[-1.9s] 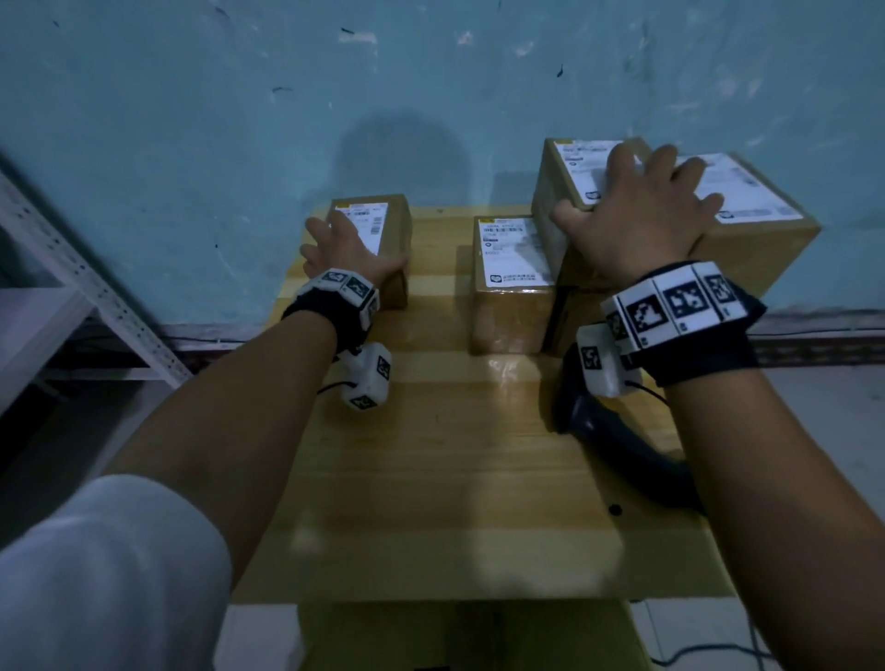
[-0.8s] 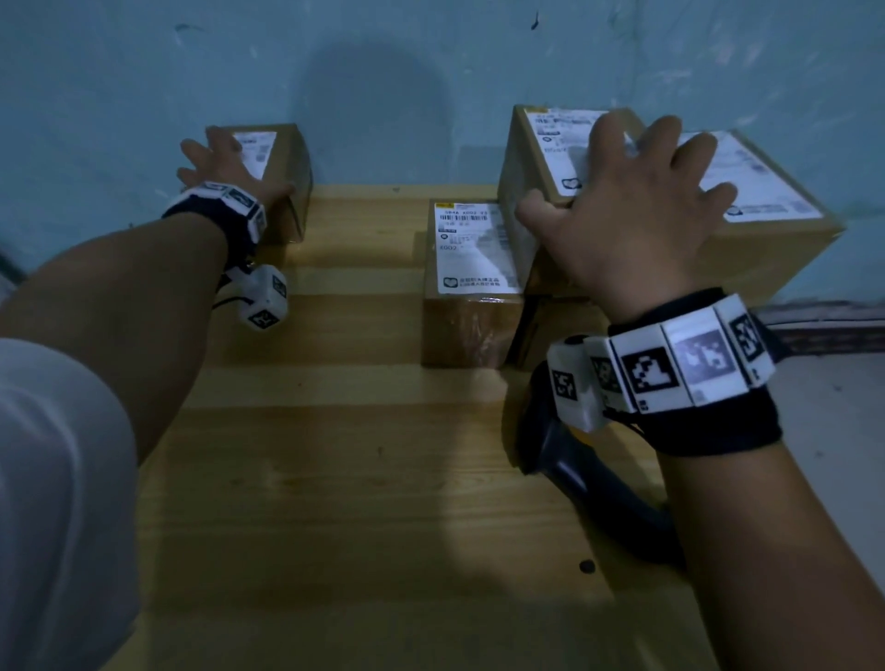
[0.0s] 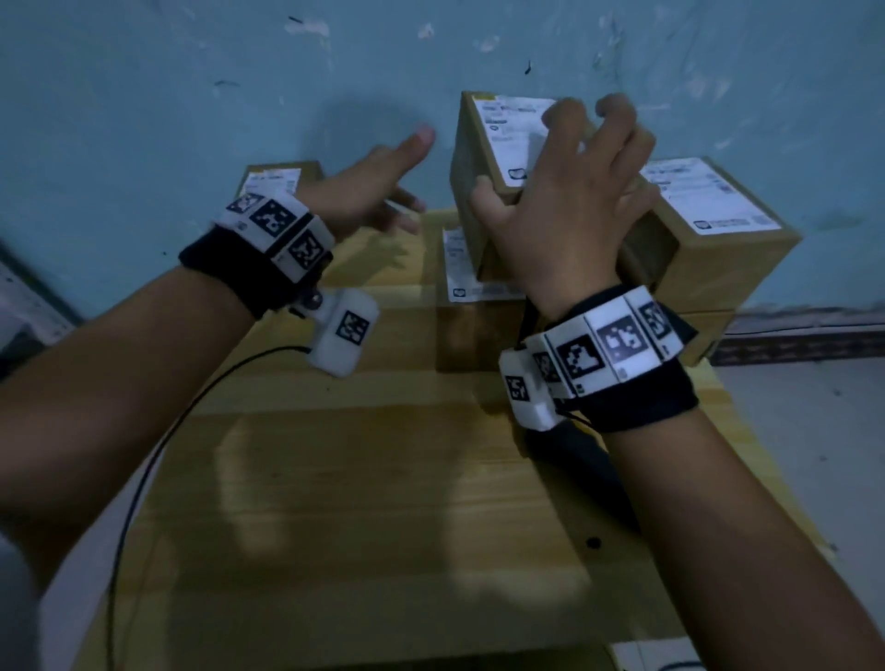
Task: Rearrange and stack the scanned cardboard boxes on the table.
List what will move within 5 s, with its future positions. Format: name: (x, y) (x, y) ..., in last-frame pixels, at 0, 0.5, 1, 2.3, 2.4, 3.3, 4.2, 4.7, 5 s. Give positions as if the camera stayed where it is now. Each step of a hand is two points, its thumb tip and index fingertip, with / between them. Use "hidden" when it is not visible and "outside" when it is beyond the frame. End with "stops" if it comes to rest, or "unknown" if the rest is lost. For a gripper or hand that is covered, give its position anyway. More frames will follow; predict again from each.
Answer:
cardboard box with white label: (514, 180) (328, 167) (343, 198) (347, 225) (347, 226) (347, 224) (350, 218) (352, 210) (354, 207)
left hand: (428, 130)/(418, 162) (376, 182)/(393, 213) (337, 191)/(332, 220) (355, 269)/(327, 205) (354, 269)/(329, 205) (341, 262)/(327, 201) (326, 243)/(302, 194) (340, 240)/(316, 185) (355, 241)/(332, 194)
right hand: (484, 185)/(551, 122) (360, 232)/(457, 154) (412, 317)/(467, 259) (449, 305)/(454, 265) (446, 308)/(452, 268) (438, 320)/(452, 268) (428, 322)/(448, 259) stops

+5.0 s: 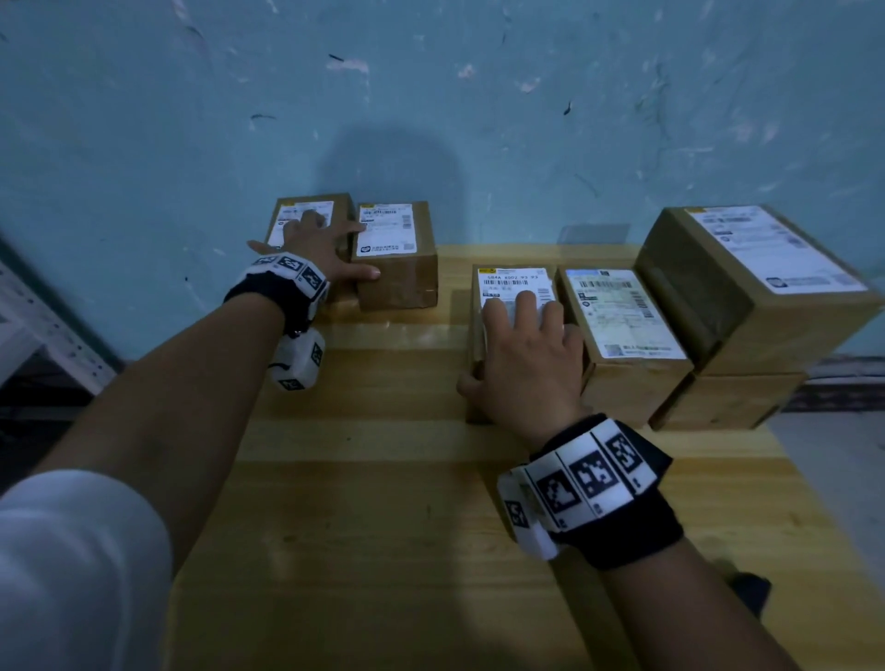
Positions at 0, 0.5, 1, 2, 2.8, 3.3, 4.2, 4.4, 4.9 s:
small cardboard box with white label: (311, 238) (313, 237) (310, 238) (284, 261) stops
cardboard box with white label: (396, 253) (395, 246) (395, 247) (351, 222) (351, 222) (351, 222) (351, 222) (351, 222) (367, 240)
narrow taped cardboard box with white label: (516, 328) (516, 328) (516, 328) (483, 307) (309, 156) (271, 187) (279, 178) (265, 177) (277, 176)
left hand: (383, 277)/(361, 228) (378, 266)/(355, 226) (364, 279)/(359, 224) (422, 288)/(421, 312) (272, 141)/(296, 175) (226, 165)/(270, 182) (233, 136)/(265, 170) (227, 142)/(209, 202) (269, 200)/(246, 204)
right hand: (459, 372)/(485, 307) (461, 371)/(487, 309) (461, 371)/(488, 310) (419, 352)/(466, 291) (310, 215)/(359, 127) (287, 210)/(308, 173) (287, 228)/(317, 183) (358, 213)/(378, 179) (389, 272)/(408, 231)

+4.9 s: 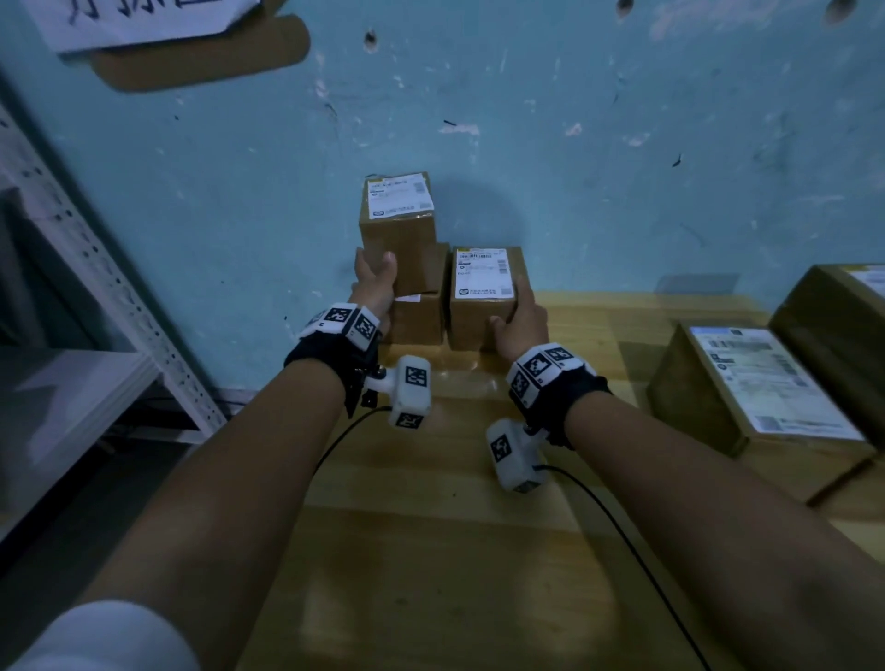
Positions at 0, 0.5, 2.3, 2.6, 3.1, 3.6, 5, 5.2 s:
cardboard box with white label: (487, 295) (484, 295) (492, 313) stops
cardboard box with greenish label: (758, 404) (758, 404) (749, 389) (746, 392) (709, 379) (573, 227) (487, 238) (487, 238)
left hand: (385, 253)/(359, 255) (375, 282)/(357, 266) (728, 446)/(758, 469) (770, 434)/(769, 476) (718, 391)/(743, 428) (571, 189)/(568, 212) (346, 210)/(342, 233) (361, 193)/(363, 217)
right hand: (490, 322)/(509, 281) (484, 327)/(506, 280) (736, 388)/(737, 398) (766, 402)/(765, 387) (721, 386)/(720, 373) (544, 237)/(571, 197) (479, 248)/(529, 228) (492, 248)/(523, 231)

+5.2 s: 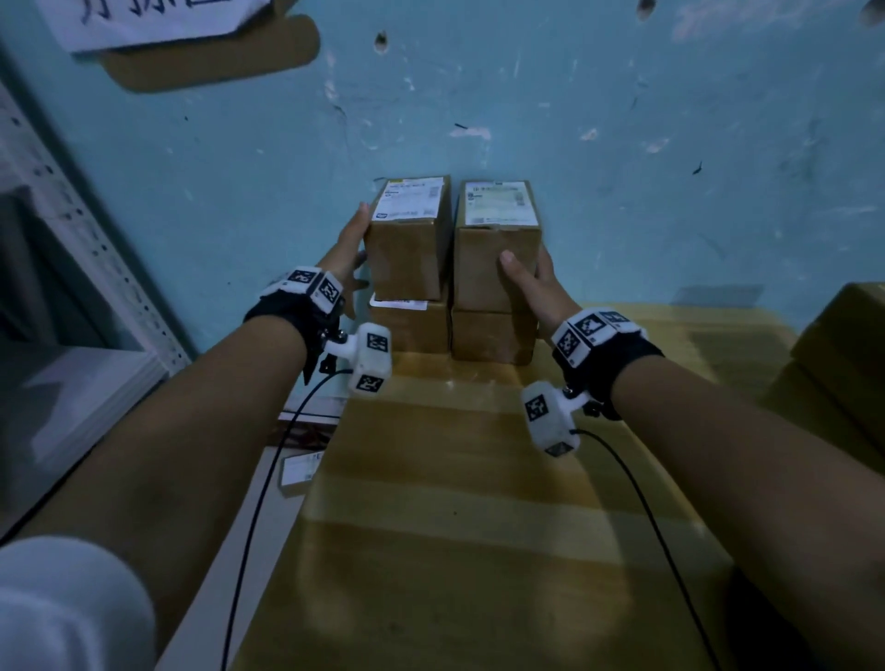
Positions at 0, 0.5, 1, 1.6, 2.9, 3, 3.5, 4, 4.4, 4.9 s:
wide cardboard box with white label: (846, 346) (846, 346) (846, 346) (846, 346) (603, 303) (593, 313) (583, 311) (584, 307) (584, 303) (630, 344)
left hand: (367, 197)/(369, 221) (391, 208)/(394, 232) (394, 225)/(367, 224) outside/(826, 276) (624, 352)/(584, 296) (612, 364)/(562, 305) (590, 365)/(572, 347) (595, 370)/(593, 373) (597, 376)/(613, 376) (805, 396)/(755, 383)
right hand: (502, 256)/(534, 238) (485, 260)/(527, 233) (582, 265)/(640, 221) outside (632, 337)/(650, 315) (613, 340)/(632, 324) (600, 338)/(655, 324) (585, 349)/(624, 332) (600, 350)/(643, 326) (807, 315)/(802, 291)

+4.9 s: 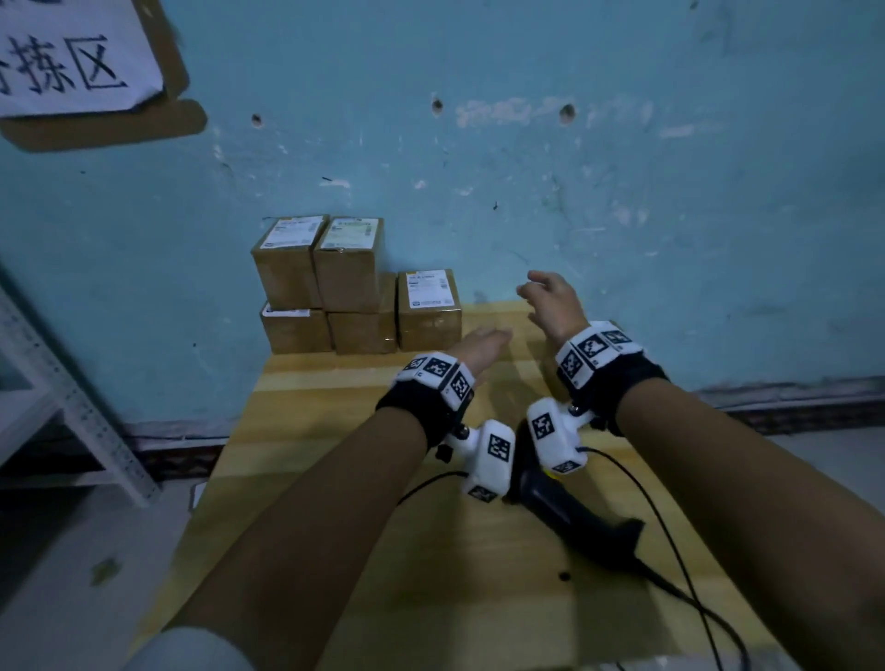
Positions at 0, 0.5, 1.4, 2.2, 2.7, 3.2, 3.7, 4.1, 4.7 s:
wide cardboard box with white label: (605, 371) (606, 373) (531, 278) (439, 272) (428, 264) (424, 267) (426, 268) (416, 265) (419, 264)
left hand: (512, 331)/(504, 332) (587, 352)/(566, 351) (528, 301)/(522, 290) (440, 300)/(402, 278) (431, 306)/(384, 274) (400, 322)/(416, 324) (310, 303)/(235, 273) (323, 293)/(259, 262) (302, 311)/(234, 276)
right hand: (517, 289)/(524, 278) (634, 341)/(669, 337) (536, 308)/(565, 281) (432, 304)/(462, 273) (431, 294)/(473, 270) (414, 296)/(458, 271) (423, 297)/(456, 271) (407, 283)/(441, 265) (424, 313)/(469, 275)

